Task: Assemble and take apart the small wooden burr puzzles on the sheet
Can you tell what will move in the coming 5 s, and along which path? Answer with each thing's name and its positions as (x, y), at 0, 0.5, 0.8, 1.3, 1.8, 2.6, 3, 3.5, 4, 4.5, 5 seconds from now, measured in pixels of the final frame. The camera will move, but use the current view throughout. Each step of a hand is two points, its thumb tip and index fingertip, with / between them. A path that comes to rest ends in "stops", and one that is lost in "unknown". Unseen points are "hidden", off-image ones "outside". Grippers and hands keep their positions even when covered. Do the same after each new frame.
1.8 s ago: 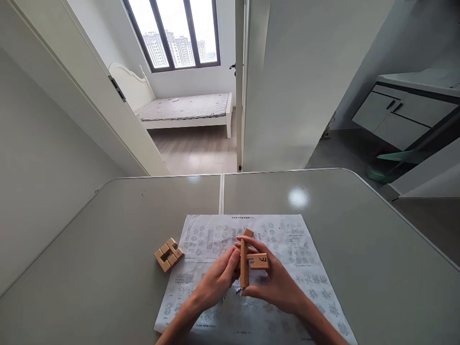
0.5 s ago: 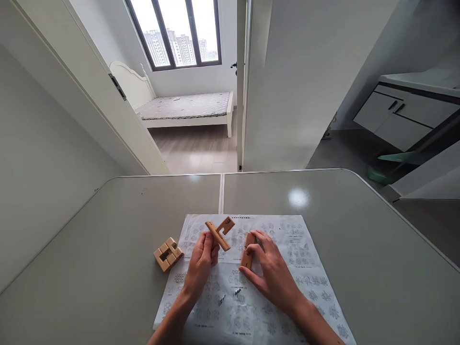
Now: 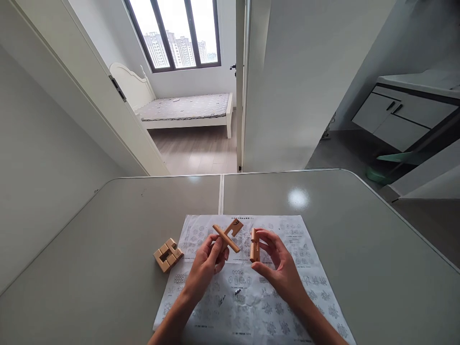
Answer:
reddish flat-plank burr puzzle: (227, 238) (232, 241) (232, 242) (234, 243) (234, 247) (236, 270) (237, 254) (237, 261) (240, 267) (264, 231) (286, 222)
notched flat wooden plank: (254, 246) (247, 256) (247, 258) (245, 259) (245, 264) (240, 274) hidden hidden hidden hidden hidden
left hand: (224, 237)/(226, 247) (228, 242)/(231, 250) (230, 243)/(231, 254) (231, 244)/(230, 255) (230, 251)/(226, 266) (234, 267)/(220, 280) (232, 262)/(228, 276) (230, 271)/(233, 288) (238, 284)/(239, 303) (238, 257)/(241, 276) (240, 261)/(239, 275)
right hand: (252, 262)/(257, 235) (242, 276)/(251, 237) (248, 275)/(252, 242) (249, 270)/(242, 253) (250, 277)/(243, 260) (244, 286)/(239, 270) (254, 268)/(258, 249) (251, 265)/(243, 265) (251, 263)/(250, 269) (273, 235)/(271, 240) (293, 224)/(294, 231)

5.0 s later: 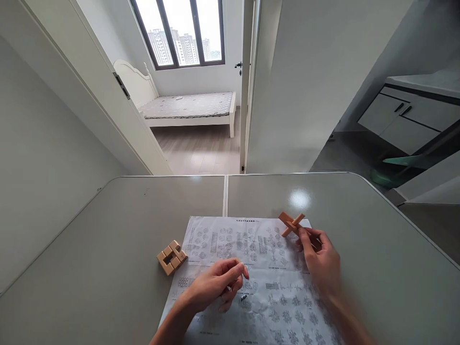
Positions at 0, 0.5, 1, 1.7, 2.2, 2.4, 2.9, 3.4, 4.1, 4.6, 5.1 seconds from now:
reddish flat-plank burr puzzle: (293, 226) (293, 227) (292, 226) (296, 232) (303, 232) (309, 227) stops
small pale wooden block burr puzzle: (172, 258) (172, 258) (172, 258) (172, 260) (171, 259) (173, 257) (242, 261) (243, 261) (243, 258) (243, 264) (243, 266)
left hand: (247, 266)/(246, 280) (249, 272)/(247, 284) (208, 256)/(208, 267) (183, 268)/(168, 246) (183, 260)/(172, 248) (184, 259)/(174, 245) (244, 274)/(244, 251) (246, 281)/(241, 245) (239, 273)/(233, 242) (243, 283)/(239, 248) (250, 294)/(245, 253)
right hand: (301, 229)/(302, 235) (301, 229)/(302, 232) (300, 230)/(302, 231) (294, 242)/(294, 236) (284, 247)/(280, 245) (289, 244)/(286, 241) (273, 256)/(268, 257) (257, 276)/(253, 253) (258, 269)/(260, 265) (256, 269)/(248, 260) (255, 269)/(252, 264)

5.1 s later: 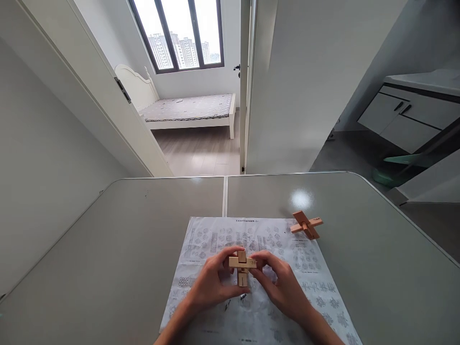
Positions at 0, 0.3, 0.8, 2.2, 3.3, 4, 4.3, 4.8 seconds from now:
small pale wooden block burr puzzle: (242, 265) (243, 265) (242, 268) (243, 270) (240, 267) (238, 261) (241, 268) (246, 275)
left hand: (249, 294)/(244, 253) (242, 276)/(244, 255) (237, 262)/(242, 261) (252, 297)/(243, 264) (248, 295)/(240, 259) (242, 278)/(235, 247) (243, 289)/(242, 255) (248, 301)/(250, 262)
right hand: (254, 268)/(251, 263) (254, 269)/(251, 264) (254, 271)/(249, 266) (253, 271)/(249, 267) (250, 271)/(247, 262) (249, 277)/(252, 265) (250, 280)/(257, 259) (248, 284)/(255, 263)

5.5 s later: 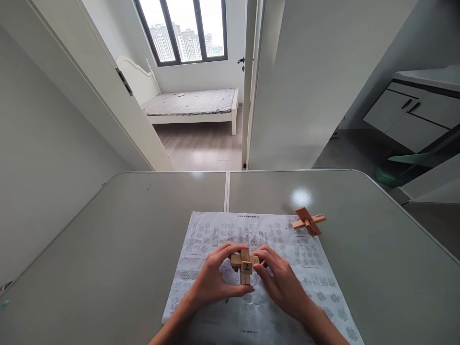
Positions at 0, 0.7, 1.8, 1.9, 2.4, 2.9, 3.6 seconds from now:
small pale wooden block burr puzzle: (245, 265) (253, 248) (279, 224) stops
left hand: (251, 291)/(248, 250) (245, 270)/(238, 234) (211, 245)/(195, 259) (207, 247)/(189, 259) (185, 240)/(175, 254) stops
right hand: (255, 264)/(250, 267) (265, 245)/(261, 264) (273, 234)/(265, 242) (268, 238)/(262, 246) stops

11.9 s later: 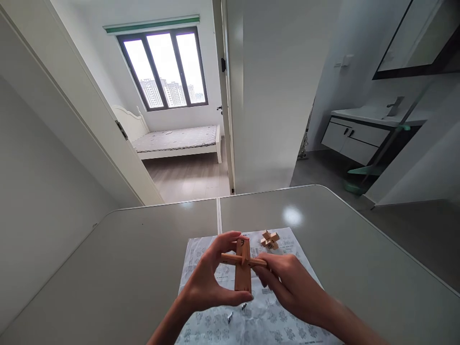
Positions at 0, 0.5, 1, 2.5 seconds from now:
reddish flat-plank burr puzzle: (243, 264) (240, 263) (243, 258) (228, 257)
left hand: (251, 304)/(240, 236) (246, 302)/(240, 235) (245, 288)/(244, 234) (232, 269)/(222, 244)
right hand: (255, 265)/(268, 284) (254, 270)/(268, 290) (272, 260)/(244, 241) (244, 308)/(236, 265)

